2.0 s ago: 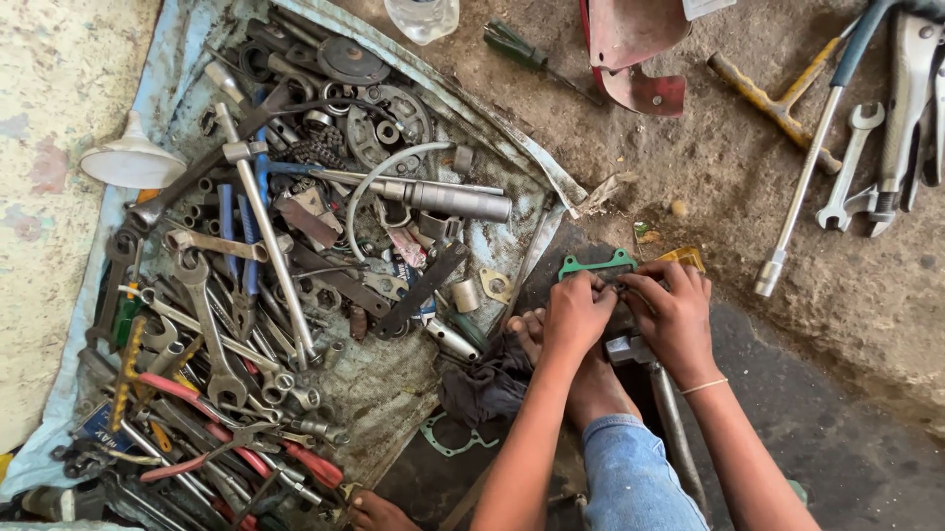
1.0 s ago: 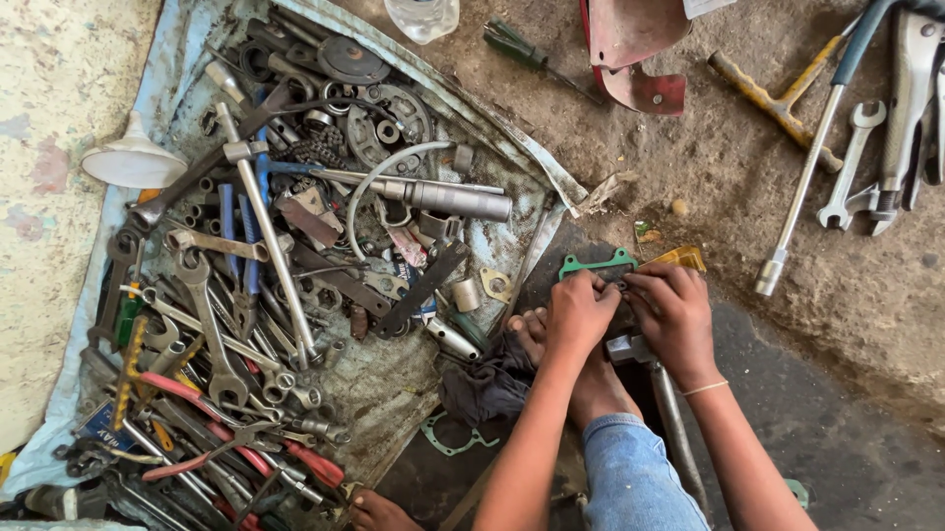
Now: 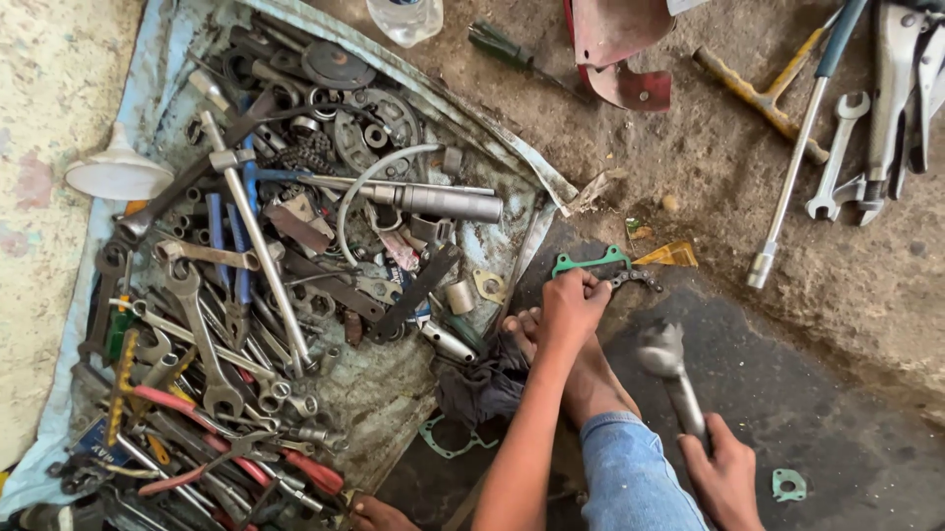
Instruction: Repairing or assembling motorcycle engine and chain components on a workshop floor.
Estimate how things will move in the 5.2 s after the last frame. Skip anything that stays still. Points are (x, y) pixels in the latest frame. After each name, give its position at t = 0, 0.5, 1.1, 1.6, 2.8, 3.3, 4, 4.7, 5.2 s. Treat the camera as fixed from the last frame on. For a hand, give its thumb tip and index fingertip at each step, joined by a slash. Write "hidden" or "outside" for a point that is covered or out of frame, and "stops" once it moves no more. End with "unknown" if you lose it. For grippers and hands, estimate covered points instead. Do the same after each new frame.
steel hammer: (678, 388) (683, 366) (652, 340) (652, 338) (684, 341) (695, 345) (650, 342) (689, 349) (679, 348)
short piece of roller chain: (632, 276) (629, 276) (614, 285) (613, 284) (626, 277) stops
right hand: (683, 434)/(696, 422) (646, 391)/(658, 402) (638, 371)/(650, 375) (639, 371)/(653, 375) (654, 378)/(664, 384) (659, 382)/(667, 391) (639, 382)/(649, 390) (657, 386)/(668, 394) (651, 383)/(662, 392)

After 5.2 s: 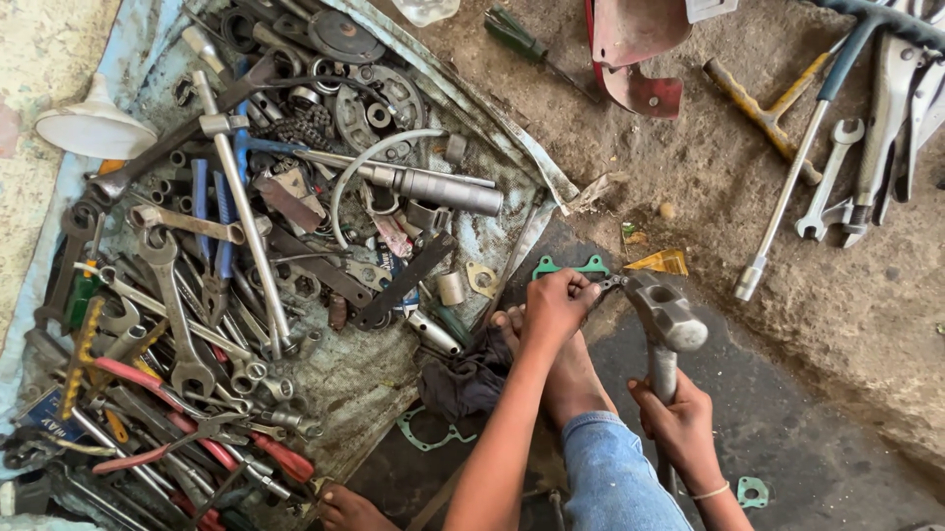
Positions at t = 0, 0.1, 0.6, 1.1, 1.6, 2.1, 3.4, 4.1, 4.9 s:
steel hammer: (663, 350) (651, 346) (634, 343) (660, 352) (648, 339) (660, 341) (704, 355) (685, 350) (669, 352)
right hand: (634, 384)/(644, 393) (628, 382)/(638, 391) (619, 384)/(631, 392) (638, 388)/(651, 398) (629, 377)/(641, 384) (633, 382)/(641, 387) (660, 389)/(668, 396) (651, 390)/(662, 399) (639, 380)/(651, 390)

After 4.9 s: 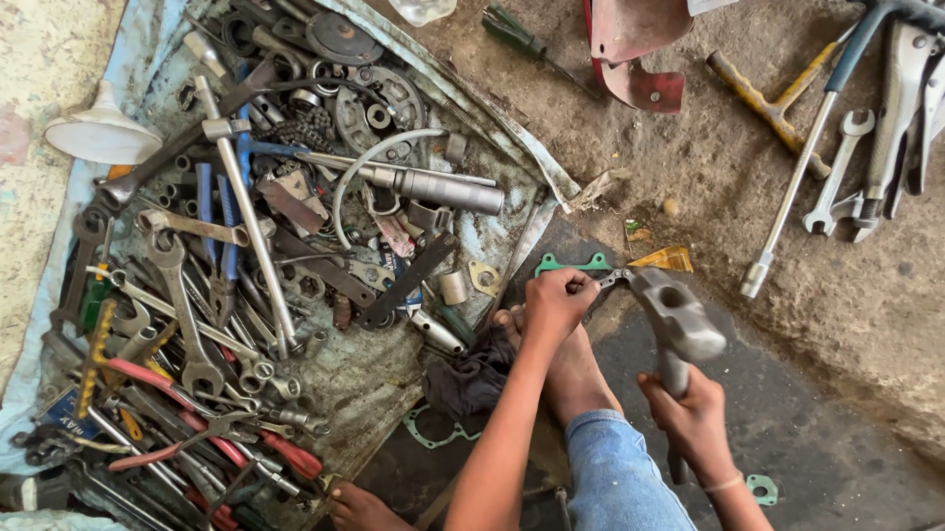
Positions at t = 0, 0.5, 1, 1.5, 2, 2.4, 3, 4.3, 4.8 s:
steel hammer: (675, 350) (698, 363) (711, 358) (712, 367) (711, 355) (710, 371) (666, 374) (748, 480) (748, 480)
short piece of roller chain: (619, 274) (618, 277) (616, 279) (614, 281) (611, 293) (608, 305) (603, 302) (458, 454) (544, 482)
left hand: (595, 283)/(587, 283) (594, 281)/(585, 280) (593, 282)/(584, 280) (592, 281)/(584, 280) (595, 288)/(587, 281) (593, 302)/(592, 282) (592, 302)/(590, 282) (431, 425)/(437, 422) (539, 475)/(532, 444)
right hand: (644, 378)/(656, 388) (651, 384)/(660, 394) (657, 378)/(664, 388) (658, 385)/(666, 395) (670, 397)/(675, 406) (680, 406)/(689, 415) (668, 407)/(695, 405) (611, 394)/(622, 372) outside

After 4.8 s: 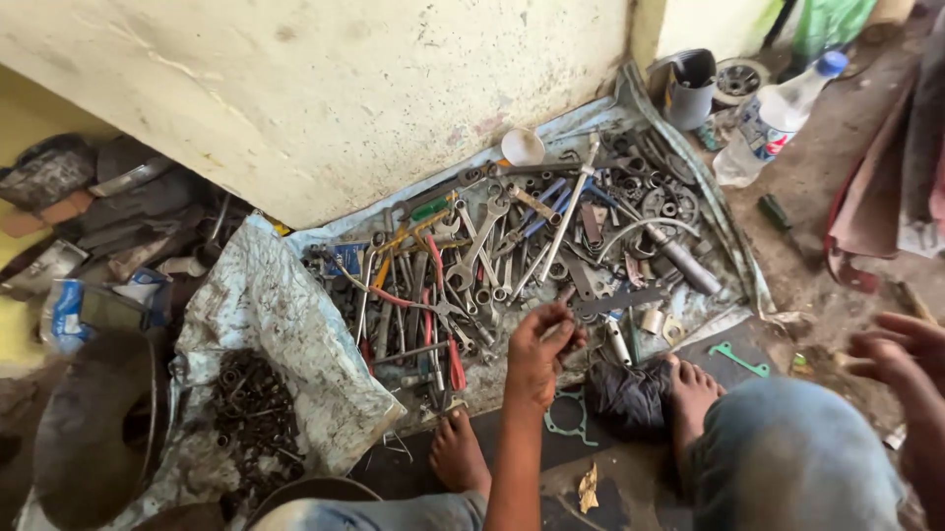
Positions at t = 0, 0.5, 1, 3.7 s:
left hand: (564, 322)/(561, 309) (535, 381)/(523, 375) (656, 320)/(644, 289) (372, 509)/(348, 467)
right hand: (885, 344)/(885, 332) (645, 482)/(658, 463) (637, 467)/(670, 440) (836, 491)/(813, 461)

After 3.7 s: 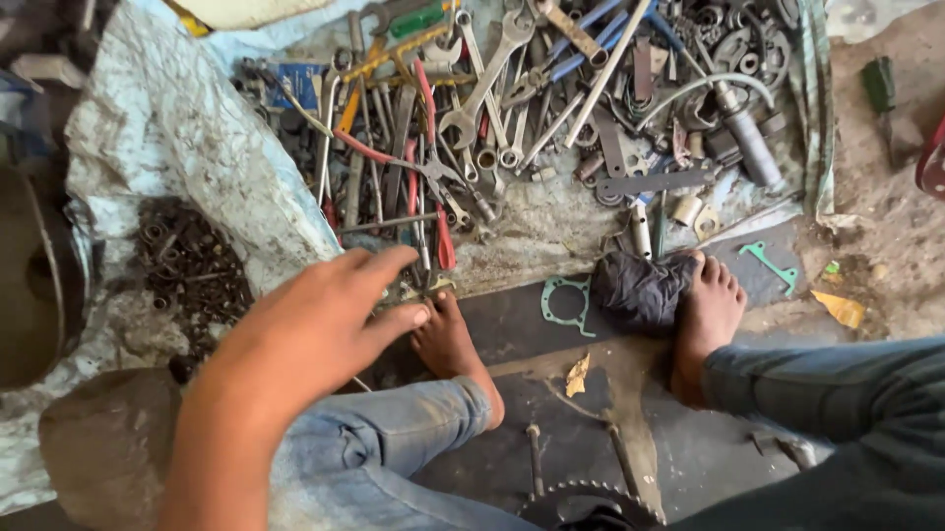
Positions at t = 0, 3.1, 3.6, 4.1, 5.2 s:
left hand: (420, 311)/(401, 249) (728, 323)/(735, 314) (714, 320)/(723, 311) (717, 325)/(731, 308) (720, 313)/(727, 305)

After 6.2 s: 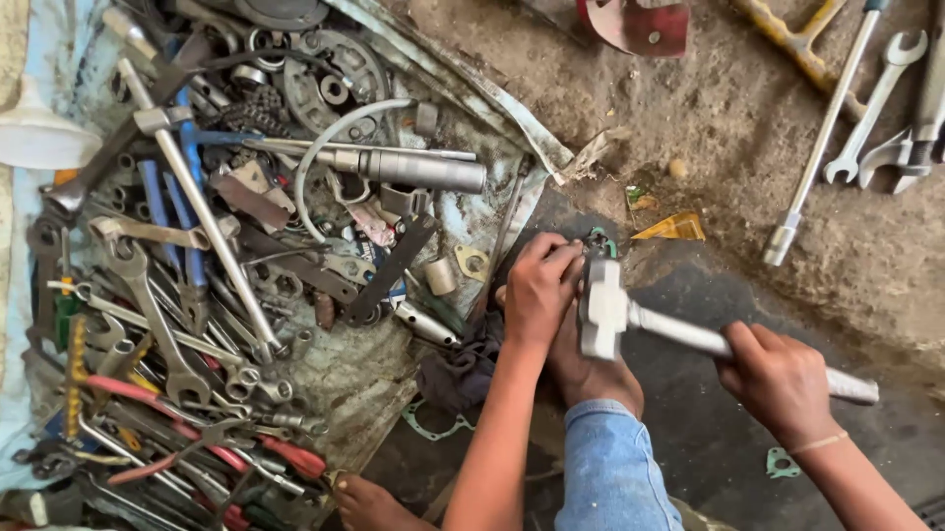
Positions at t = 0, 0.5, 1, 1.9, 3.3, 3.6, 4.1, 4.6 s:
steel hammer: (676, 330) (674, 334) (667, 323) (691, 333) (678, 320) (683, 320) (683, 343) (714, 340)
right hand: (728, 356)/(741, 350) (725, 350)/(738, 342) (718, 345)/(731, 335) (744, 353)/(759, 343) (668, 366)/(689, 360) (671, 370)/(694, 369) (667, 389)/(687, 388) (693, 399)/(715, 401)

